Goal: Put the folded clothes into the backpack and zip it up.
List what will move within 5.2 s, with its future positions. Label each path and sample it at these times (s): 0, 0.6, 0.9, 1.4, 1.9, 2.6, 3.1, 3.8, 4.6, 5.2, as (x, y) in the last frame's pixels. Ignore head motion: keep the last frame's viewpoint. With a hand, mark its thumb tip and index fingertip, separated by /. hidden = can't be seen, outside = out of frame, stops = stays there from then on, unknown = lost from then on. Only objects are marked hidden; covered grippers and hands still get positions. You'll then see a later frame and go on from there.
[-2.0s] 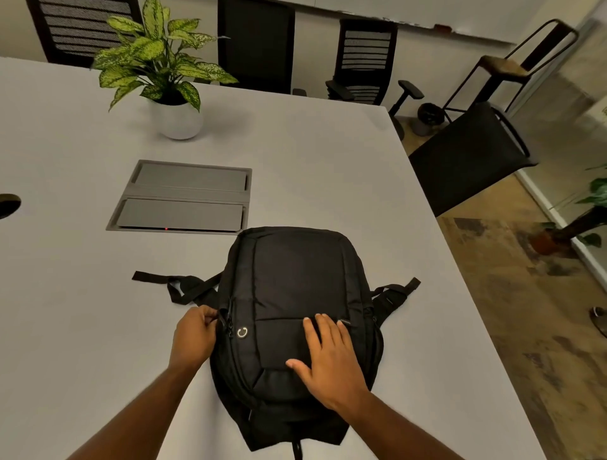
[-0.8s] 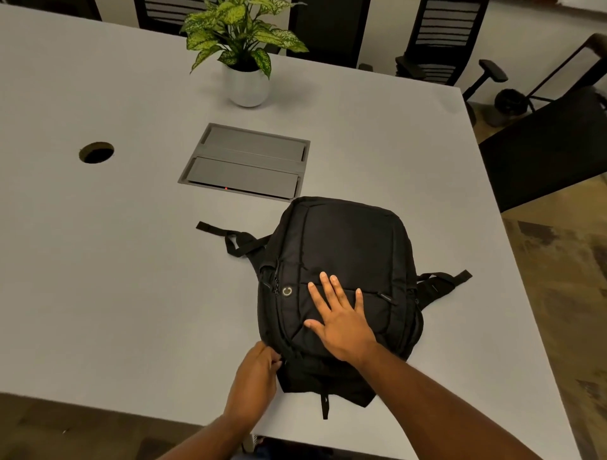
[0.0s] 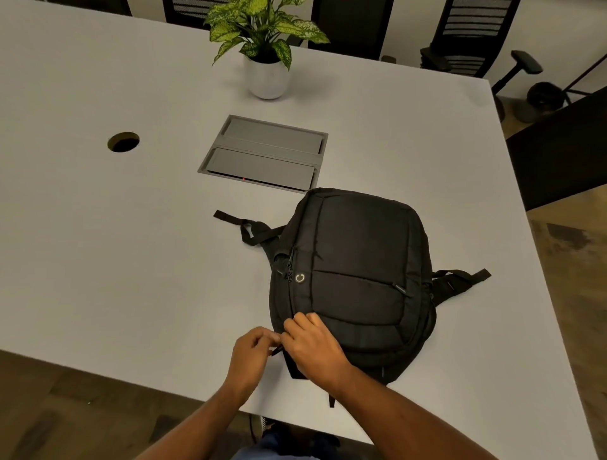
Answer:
black backpack: (353, 281) (351, 281) (352, 283) (350, 282) (348, 284) (347, 283) (348, 282) (349, 285) (385, 269) (385, 269)
left hand: (268, 336)/(279, 339) (281, 315)/(283, 319) (279, 315)/(280, 318) (277, 312)/(278, 316) (279, 306)/(277, 297) (345, 388)/(361, 371) (364, 373)/(366, 364) (370, 361)/(369, 358) (356, 305)/(349, 272) (384, 287)/(379, 257)
right hand: (297, 359)/(288, 344) (296, 368)/(292, 356) (314, 378)/(308, 373) (339, 413)/(325, 389) (392, 381)/(400, 365) (397, 374)/(399, 364) (414, 373)/(414, 359) (452, 313)/(448, 304) (366, 298)/(375, 270) (394, 281)/(401, 256)

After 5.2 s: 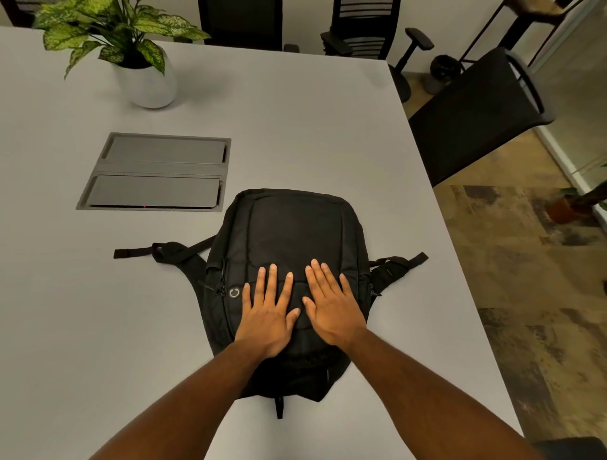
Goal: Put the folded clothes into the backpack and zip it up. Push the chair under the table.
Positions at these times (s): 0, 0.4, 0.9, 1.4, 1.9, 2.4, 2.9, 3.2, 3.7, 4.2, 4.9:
black mesh-back office chair with armrests: (571, 450) (571, 450) (571, 450) (571, 450) (571, 450) (571, 450) (571, 450) (571, 450) (571, 450) outside outside
left hand: (297, 305)/(287, 273) (304, 299)/(293, 267) (302, 298)/(284, 266) (296, 301)/(287, 268) (340, 323)/(337, 285) (422, 381)/(430, 339) outside outside outside outside outside
right hand: (307, 296)/(311, 266) (313, 289)/(316, 260) (310, 288)/(316, 260) (314, 303)/(327, 273) (361, 333)/(383, 304) (455, 411)/(490, 387) outside outside outside outside outside

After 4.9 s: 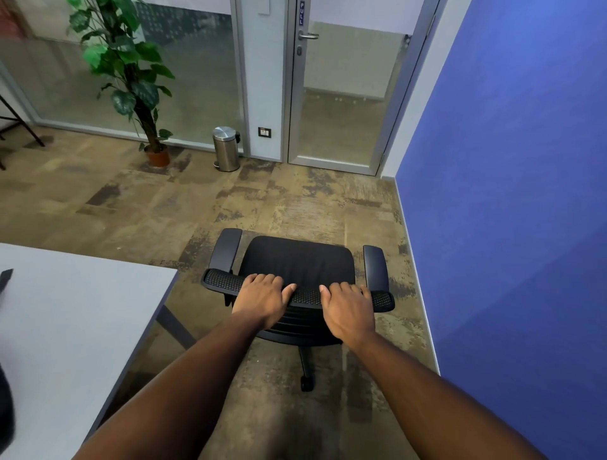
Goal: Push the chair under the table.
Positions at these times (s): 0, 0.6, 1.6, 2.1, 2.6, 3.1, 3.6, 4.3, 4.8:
black mesh-back office chair with armrests: (299, 292) (293, 320) (292, 356) (294, 400) outside outside outside outside outside
left hand: (293, 284)/(281, 290) (287, 328)/(275, 333) (267, 376)/(259, 377) (265, 457)/(259, 447) outside outside outside outside outside
right hand: (325, 288)/(336, 302) (327, 327)/(338, 339) (314, 392)/(332, 401) outside outside outside outside outside outside

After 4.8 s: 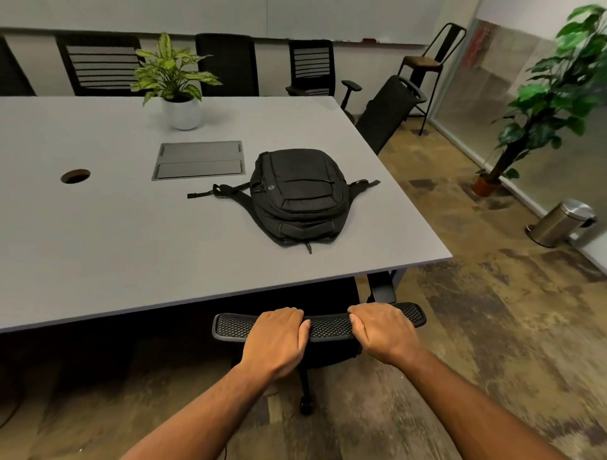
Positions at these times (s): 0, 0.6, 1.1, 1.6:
black mesh-back office chair with armrests: (313, 327) (318, 307) (315, 294) (315, 294)
left hand: (308, 317)/(302, 322) (306, 287)/(298, 273) (302, 273)/(294, 259) (304, 279)/(296, 278)
right hand: (353, 314)/(355, 318) (350, 276)/(353, 276) (341, 269)/(344, 254) (343, 265)/(344, 259)

